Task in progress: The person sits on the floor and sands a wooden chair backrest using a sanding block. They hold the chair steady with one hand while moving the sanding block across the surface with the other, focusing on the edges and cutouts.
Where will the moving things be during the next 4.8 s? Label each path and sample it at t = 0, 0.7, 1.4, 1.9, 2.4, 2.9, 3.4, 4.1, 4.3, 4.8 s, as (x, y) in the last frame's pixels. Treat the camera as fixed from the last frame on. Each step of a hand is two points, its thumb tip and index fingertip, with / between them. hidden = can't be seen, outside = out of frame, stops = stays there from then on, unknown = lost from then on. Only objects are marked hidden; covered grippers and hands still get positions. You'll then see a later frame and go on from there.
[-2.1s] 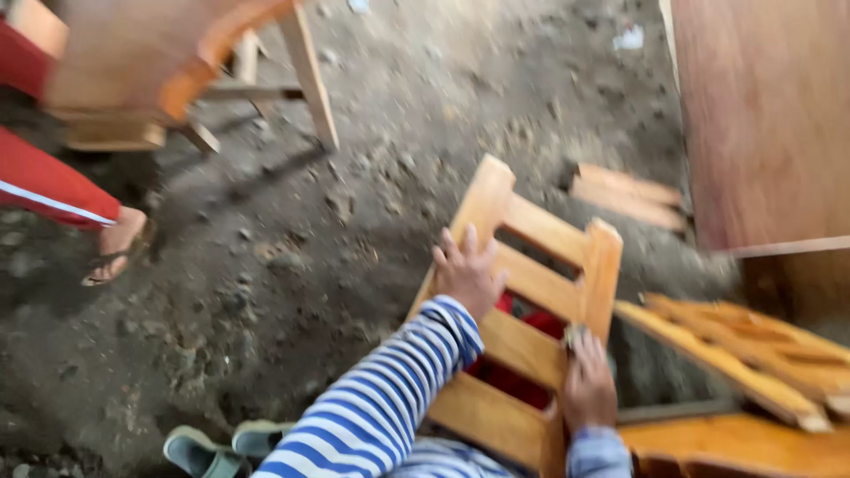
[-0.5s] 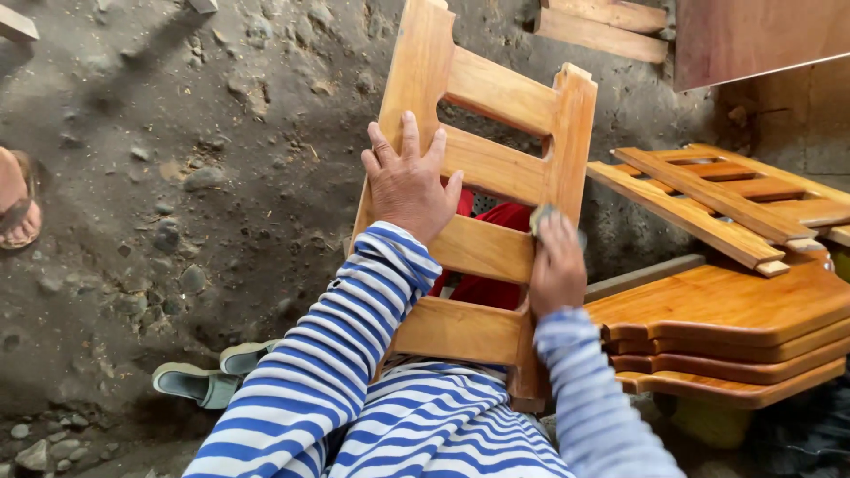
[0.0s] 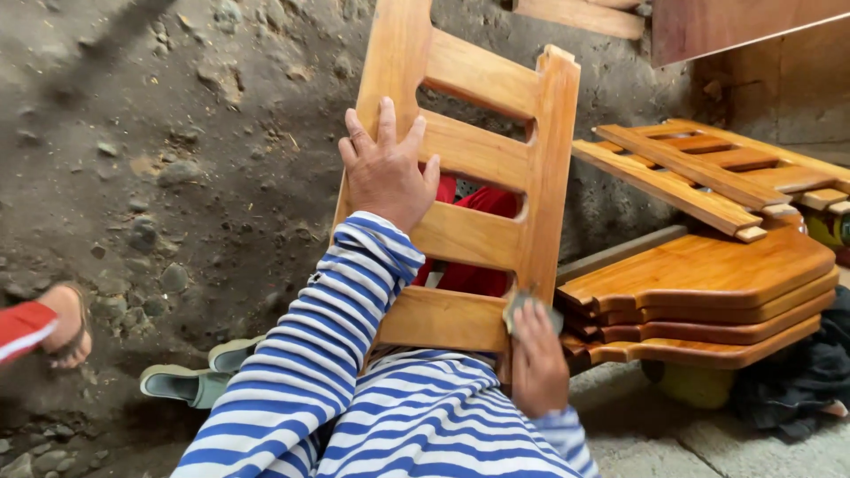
slatted wooden chair backrest: (458, 199) (460, 201) (459, 193) (460, 196) (465, 189) (467, 183) (467, 183) (455, 183) (461, 182) (459, 171)
gray sanding block: (529, 313) (539, 197) (534, 157) (530, 335) (543, 118) (526, 236) (565, 222) (527, 163) (526, 189) (527, 112)
left hand: (434, 161)/(419, 118) (438, 163)/(421, 121) (447, 160)/(419, 119) (433, 159)/(420, 120) (442, 161)/(424, 121) (534, 227)/(532, 205) (564, 225)/(567, 220) (523, 181)/(541, 165) (529, 215)/(539, 195) (527, 138)/(541, 118)
right hand: (520, 340)/(517, 310) (537, 219)/(532, 194) (541, 174)/(533, 157) (522, 362)/(516, 339) (542, 131)/(539, 118) (546, 231)/(534, 221) (549, 301)/(562, 287) (519, 325)/(514, 319) stops

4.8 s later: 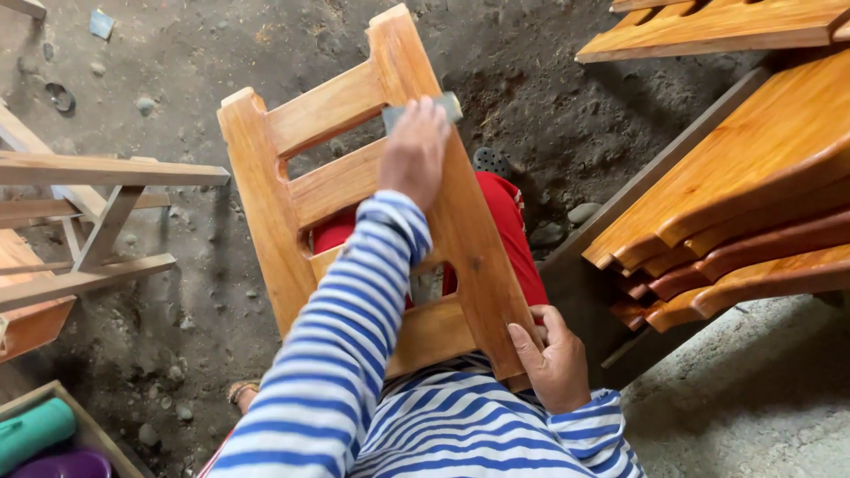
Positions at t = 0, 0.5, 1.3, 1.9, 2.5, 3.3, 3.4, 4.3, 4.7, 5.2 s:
gray sanding block: (422, 113) (438, 200) (399, 119) (408, 120) (417, 154) (484, 283) (506, 341) (473, 201) (517, 311) (442, 191)
left hand: (441, 134)/(442, 106) (455, 223)/(457, 195) (422, 136)/(417, 110) (426, 136)/(428, 115) (438, 179)/(439, 151) (491, 304)/(507, 284) (502, 382)/(531, 355) (471, 211)/(493, 194) (506, 341)/(536, 325) (452, 213)/(462, 199)
right hand: (513, 327)/(522, 320) (513, 332)/(525, 323) (516, 318)/(521, 311) (534, 312)/(525, 309) (550, 306)/(529, 303) (588, 312)/(533, 303) (606, 318)/(549, 302) (581, 312)/(563, 349) (586, 304)/(569, 344) (583, 304)/(570, 344)

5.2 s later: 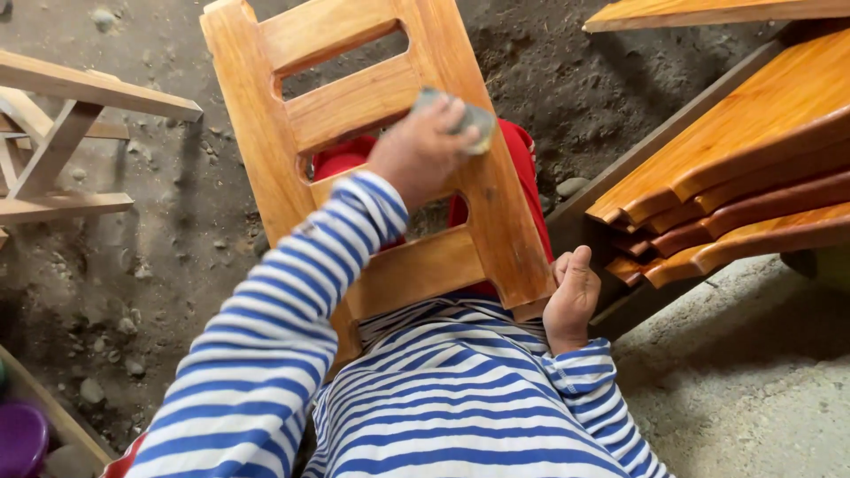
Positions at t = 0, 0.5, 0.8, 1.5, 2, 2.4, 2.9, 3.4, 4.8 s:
slatted wooden chair backrest: (372, 146) (369, 145) (372, 142) (359, 157) (365, 157) (369, 168) (376, 164) (376, 170) (403, 187)
gray sanding block: (456, 121) (479, 122) (508, 168) outside outside outside outside outside (353, 6)
left hand: (464, 146)/(475, 133) (478, 143)/(497, 130) (494, 189)/(516, 185) outside outside/(312, 7) outside/(307, 25) outside/(327, 29) (320, 14)/(322, 34) (352, 25)/(344, 35)
right hand: (586, 250)/(568, 290) (583, 247)/(564, 287) (582, 251)/(558, 282) (575, 256)/(557, 287) (559, 240)/(553, 255) outside outside (713, 159)/outside (559, 173)/(566, 157)

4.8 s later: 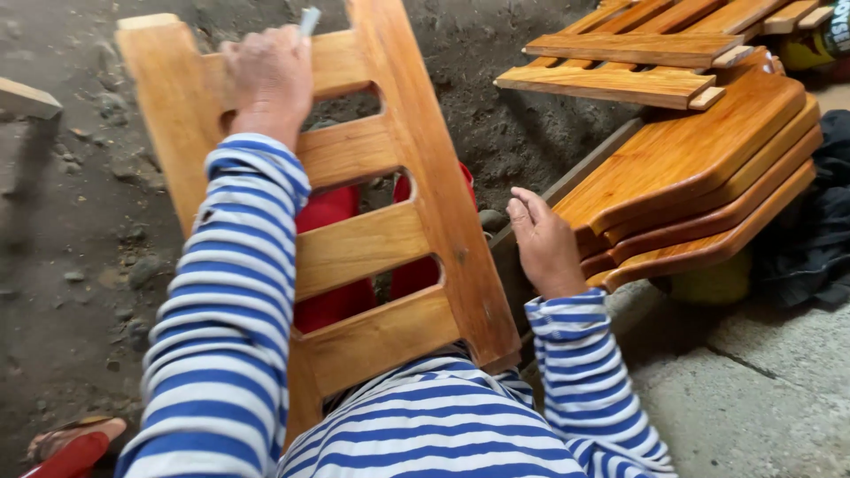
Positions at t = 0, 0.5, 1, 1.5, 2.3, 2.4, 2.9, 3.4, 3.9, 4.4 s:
slatted wooden chair backrest: (339, 210) (360, 203) (354, 193) stops
gray sanding block: (308, 23) (358, 52) (473, 191) (454, 153) (441, 44) (452, 107) (448, 215) (448, 216) (430, 210) (425, 113)
left hand: (306, 41)/(294, 49) (359, 70)/(355, 86) (461, 212)/(477, 195) (449, 176)/(463, 152) (443, 64)/(446, 54) (450, 133)/(460, 110) (396, 222)/(415, 203) (371, 153)/(363, 149) (377, 110)/(362, 122) (371, 112)/(361, 125)
right hand: (514, 204)/(514, 191) (476, 212)/(490, 195) (557, 222)/(555, 186) (524, 202)/(526, 174) (526, 195)/(541, 172) (525, 206)/(547, 178) (429, 250)/(440, 207) (442, 246)/(451, 203) (423, 234)/(418, 195) (428, 144)/(420, 115)

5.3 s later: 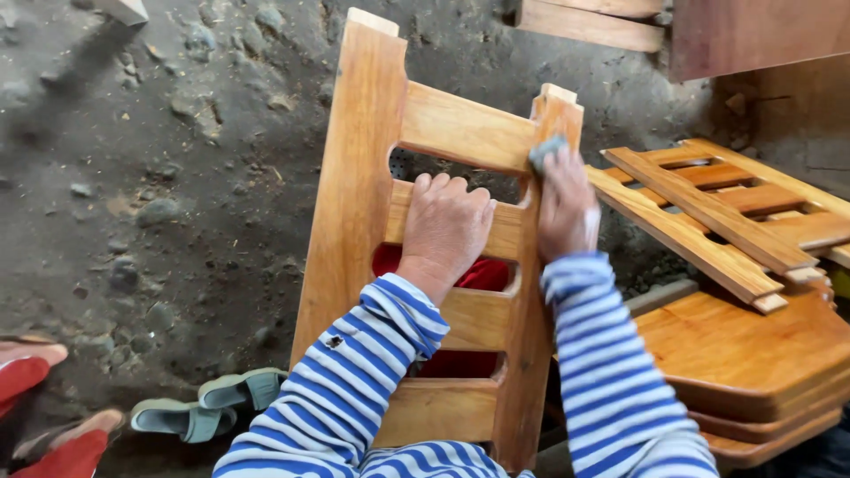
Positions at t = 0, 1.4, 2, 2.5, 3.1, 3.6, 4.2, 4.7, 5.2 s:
gray sanding block: (549, 154) (543, 183) (505, 380) (531, 251) (544, 252) (500, 450) (511, 358) (514, 364) (520, 415)
right hand: (547, 175)/(544, 153) (544, 211)/(533, 182) (497, 403)/(495, 380) (524, 275)/(524, 248) (547, 276)/(539, 251) outside/(493, 456) (506, 382)/(503, 363) (514, 381)/(506, 363) (514, 428)/(510, 409)

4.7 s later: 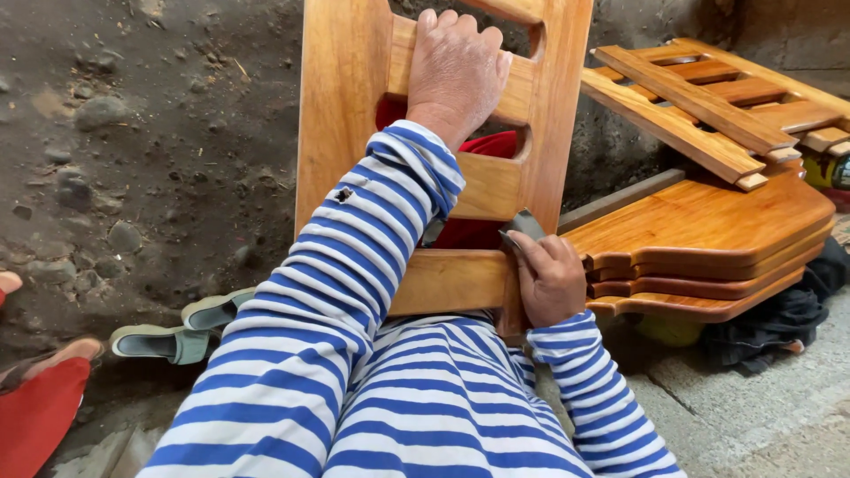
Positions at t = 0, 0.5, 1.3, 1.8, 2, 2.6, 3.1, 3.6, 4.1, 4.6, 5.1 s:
gray sanding block: (521, 231) (529, 276) (557, 120) (544, 133) (553, 79) (557, 79) outside (539, 161) (560, 82) (529, 235) (498, 272)
right hand: (521, 248)/(513, 230) (524, 288)/(519, 272) (544, 133)/(545, 122) (535, 148)/(532, 136) (544, 96)/(540, 89) (541, 89)/(540, 95) outside/(565, 7) (522, 174)/(524, 180) (541, 96)/(544, 100) (542, 184)/(546, 206) (518, 225)/(517, 254)

